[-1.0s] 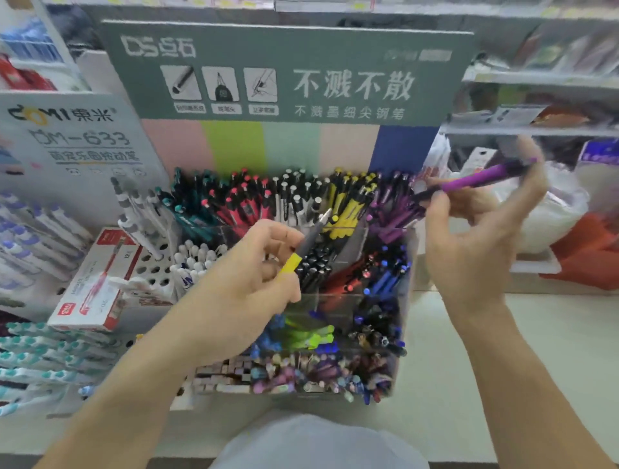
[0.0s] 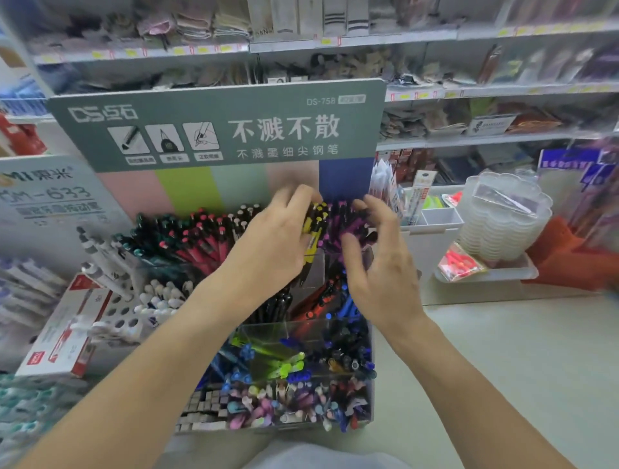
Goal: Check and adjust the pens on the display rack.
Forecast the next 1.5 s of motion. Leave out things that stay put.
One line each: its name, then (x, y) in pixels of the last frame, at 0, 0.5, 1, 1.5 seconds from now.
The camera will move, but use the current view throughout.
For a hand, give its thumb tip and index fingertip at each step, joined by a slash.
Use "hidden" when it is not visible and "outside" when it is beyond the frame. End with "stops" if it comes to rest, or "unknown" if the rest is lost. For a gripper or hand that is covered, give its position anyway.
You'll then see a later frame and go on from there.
left hand: (302, 237)/(314, 204) (300, 223)/(287, 206) (295, 227)/(286, 208) (300, 224)/(279, 206)
right hand: (345, 235)/(368, 193) (339, 217)/(343, 193) (326, 243)/(325, 212) (329, 231)/(327, 212)

